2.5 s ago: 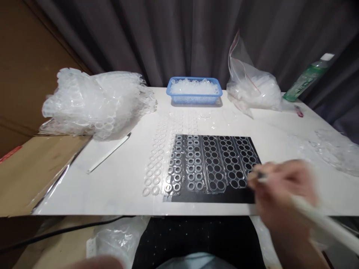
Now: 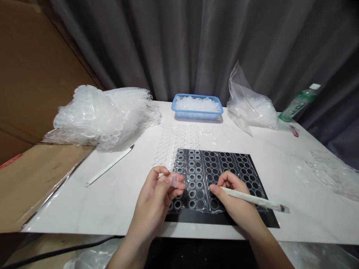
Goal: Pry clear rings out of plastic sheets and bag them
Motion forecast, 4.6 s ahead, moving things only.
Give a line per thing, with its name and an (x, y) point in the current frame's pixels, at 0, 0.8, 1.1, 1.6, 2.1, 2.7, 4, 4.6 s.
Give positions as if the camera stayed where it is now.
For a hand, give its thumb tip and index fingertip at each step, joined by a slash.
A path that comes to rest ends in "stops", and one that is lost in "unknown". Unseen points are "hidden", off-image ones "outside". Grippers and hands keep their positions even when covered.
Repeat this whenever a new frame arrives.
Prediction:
white craft knife: (248, 198) (240, 199) (236, 195) (231, 197) (229, 192) (224, 184) (220, 178) (225, 186)
left hand: (174, 175)/(171, 175) (178, 171)/(177, 170) (198, 188)/(194, 191) (197, 183)/(197, 188) (197, 178)/(196, 181) (185, 162)/(186, 172) (196, 176)/(197, 174) (192, 179)/(198, 167)
right hand: (210, 185)/(220, 189) (215, 184)/(213, 185) (213, 185)/(220, 193) (213, 188)/(218, 194) (210, 179)/(215, 186) (210, 178)/(215, 184) (199, 170)/(207, 172) (214, 172)/(217, 171)

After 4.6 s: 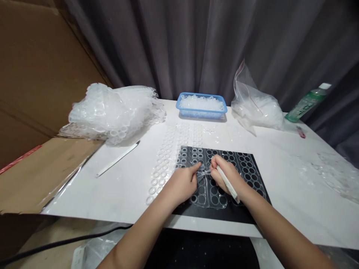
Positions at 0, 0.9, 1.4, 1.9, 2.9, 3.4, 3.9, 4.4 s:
white craft knife: (226, 182) (234, 153) (231, 159) (231, 163) (231, 165) (230, 170) (281, 144) (302, 140)
small clear plastic piece: hidden (208, 148) (206, 154) (206, 156) (206, 157) (206, 157) hidden hidden
left hand: (194, 175)/(200, 163) (213, 104)/(200, 114) (204, 159)/(203, 158) (202, 160)/(206, 159) (203, 160)/(206, 160) (202, 160)/(205, 161) (197, 161)/(200, 162) (197, 170)/(198, 171)
right hand: (216, 169)/(218, 167) (210, 142)/(215, 145) (210, 148)/(216, 151) (210, 152)/(216, 155) (209, 153)/(216, 157) (209, 155)/(218, 159) (269, 137)/(275, 137) (283, 129)/(288, 137)

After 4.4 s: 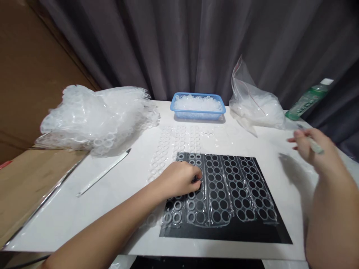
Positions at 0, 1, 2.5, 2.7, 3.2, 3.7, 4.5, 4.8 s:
white craft knife: (311, 142) (227, 176) (216, 153) (218, 152) (228, 156) (220, 170) (218, 137) (216, 144)
left hand: (197, 181)/(198, 182) (199, 181)/(197, 184) (182, 142)/(180, 146) (160, 123)/(156, 128) (189, 142)/(186, 147) (197, 145)/(194, 155) (180, 120)/(168, 126) (195, 139)/(192, 141)
right hand: (289, 131)/(295, 139) (203, 168)/(207, 183) (200, 150)/(203, 164) (201, 150)/(203, 163) (207, 146)/(202, 156) (199, 157)/(194, 153) (203, 137)/(207, 149) (200, 143)/(209, 152)

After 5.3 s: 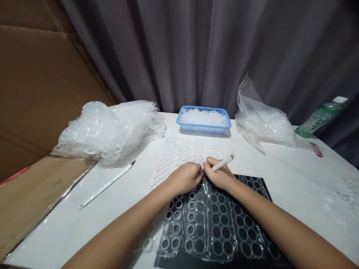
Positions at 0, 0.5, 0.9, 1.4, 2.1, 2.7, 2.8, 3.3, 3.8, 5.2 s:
white craft knife: (220, 164) (224, 159) (220, 162) (222, 152) (218, 151) (221, 148) (220, 148) (216, 145) (216, 142) (216, 141)
left hand: (202, 174)/(200, 179) (200, 160)/(194, 163) (203, 167)/(200, 171) (194, 144)/(191, 149) (202, 165)/(202, 165) (195, 142)/(193, 146) (202, 150)/(200, 153) (187, 138)/(190, 144) (200, 153)/(202, 153) (202, 148)/(200, 149)
right hand: (203, 163)/(211, 171) (207, 155)/(213, 166) (204, 159)/(211, 167) (204, 155)/(211, 159) (204, 152)/(210, 158) (207, 149)/(213, 155) (206, 149)/(212, 155) (205, 151)/(208, 153) (206, 145)/(209, 149) (205, 143)/(209, 146)

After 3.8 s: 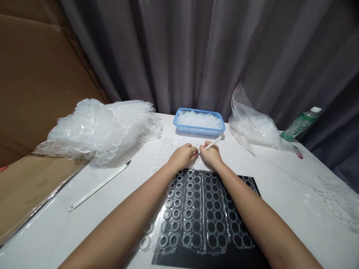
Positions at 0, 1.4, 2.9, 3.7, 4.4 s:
white craft knife: (211, 144) (212, 143) (216, 149) (225, 145) (217, 147)
left hand: (197, 154)/(199, 154) (198, 149)/(197, 150) (196, 146)/(196, 147) (198, 138)/(197, 138) (196, 136)/(194, 137)
right hand: (202, 146)/(205, 150) (201, 144)/(205, 147) (206, 142)/(210, 140) (206, 138)/(211, 139) (203, 136)/(210, 137)

